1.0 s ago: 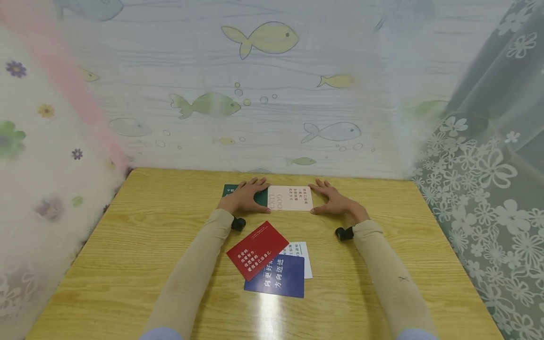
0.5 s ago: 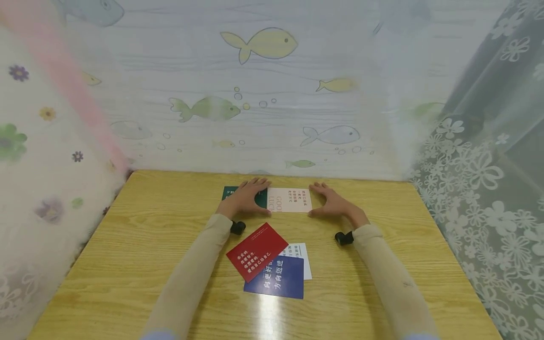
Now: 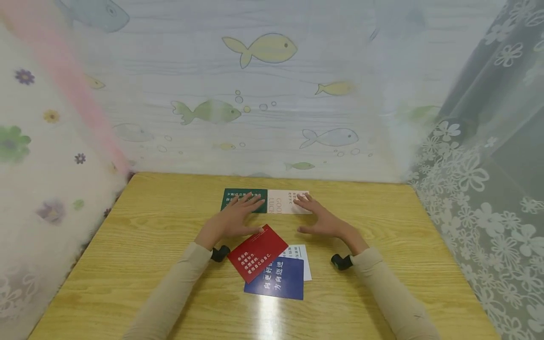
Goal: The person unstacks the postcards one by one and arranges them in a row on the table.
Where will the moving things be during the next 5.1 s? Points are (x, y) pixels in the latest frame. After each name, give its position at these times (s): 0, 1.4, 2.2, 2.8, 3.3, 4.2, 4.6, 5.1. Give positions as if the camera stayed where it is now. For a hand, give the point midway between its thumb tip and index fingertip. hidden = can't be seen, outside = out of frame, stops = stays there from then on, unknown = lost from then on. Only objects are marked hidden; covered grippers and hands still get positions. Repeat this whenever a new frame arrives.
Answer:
left hand: (261, 215) (232, 260) (229, 252) (232, 253) (232, 254) (230, 256) (230, 256) (231, 252)
right hand: (293, 215) (281, 263) (278, 250) stops

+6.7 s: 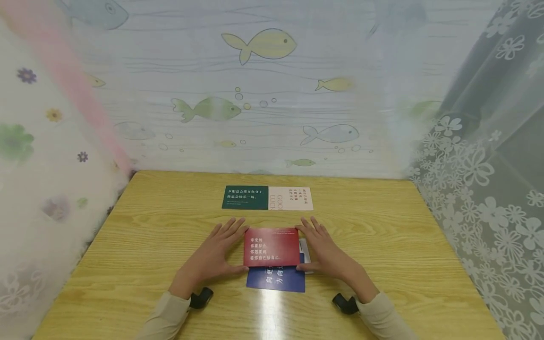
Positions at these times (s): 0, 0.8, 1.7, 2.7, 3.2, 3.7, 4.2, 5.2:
red postcard: (271, 246) (286, 244) (303, 239) (315, 237) (320, 231) (324, 226) (328, 219) (334, 209)
left hand: (246, 247) (261, 242) (279, 237) (291, 235) (297, 229) (301, 224) (307, 218) (313, 208)
right hand: (294, 247) (308, 244) (323, 241) (334, 238) (339, 233) (343, 228) (346, 222) (352, 211)

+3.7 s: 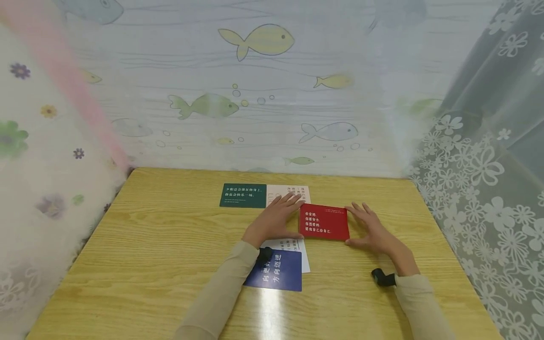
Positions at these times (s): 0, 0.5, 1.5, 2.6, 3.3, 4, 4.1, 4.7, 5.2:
red postcard: (324, 222) (328, 216) (334, 206) (332, 199) stops
left hand: (301, 219) (307, 213) (314, 203) (312, 198) (311, 198) (308, 198) (302, 197) (272, 221) (258, 262)
right hand: (343, 224) (346, 218) (353, 208) (349, 200) (349, 201) (341, 202) (336, 203) (313, 231) (307, 272)

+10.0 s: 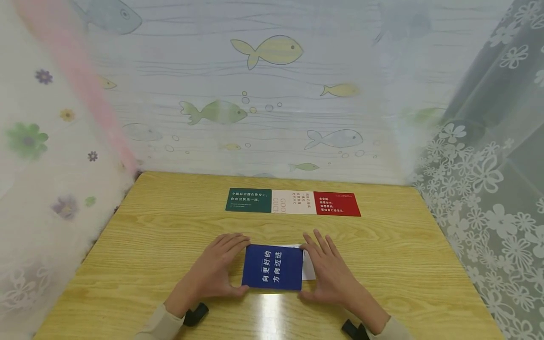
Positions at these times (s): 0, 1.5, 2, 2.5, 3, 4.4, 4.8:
blue postcard: (273, 267) (256, 260) (250, 254) (241, 246) (230, 237) (214, 217) (209, 211)
left hand: (248, 264) (228, 261) (222, 256) (213, 248) (203, 240) (190, 218) (187, 209)
right hand: (295, 269) (281, 260) (275, 254) (265, 245) (255, 236) (235, 216) (229, 209)

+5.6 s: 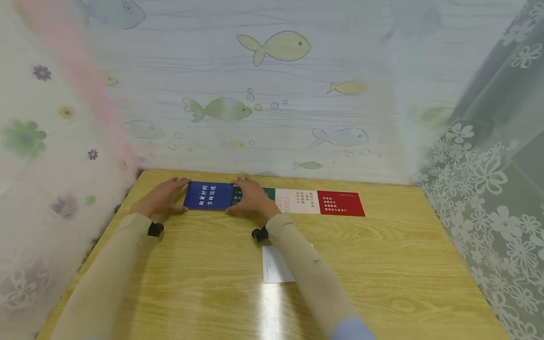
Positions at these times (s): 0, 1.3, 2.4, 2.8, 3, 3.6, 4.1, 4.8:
left hand: (188, 195) (189, 196) (196, 196) (211, 211) (223, 222) (254, 249) (260, 259) (263, 264)
right hand: (226, 196) (226, 197) (231, 192) (249, 196) (262, 205) (299, 250) (315, 262) (312, 263)

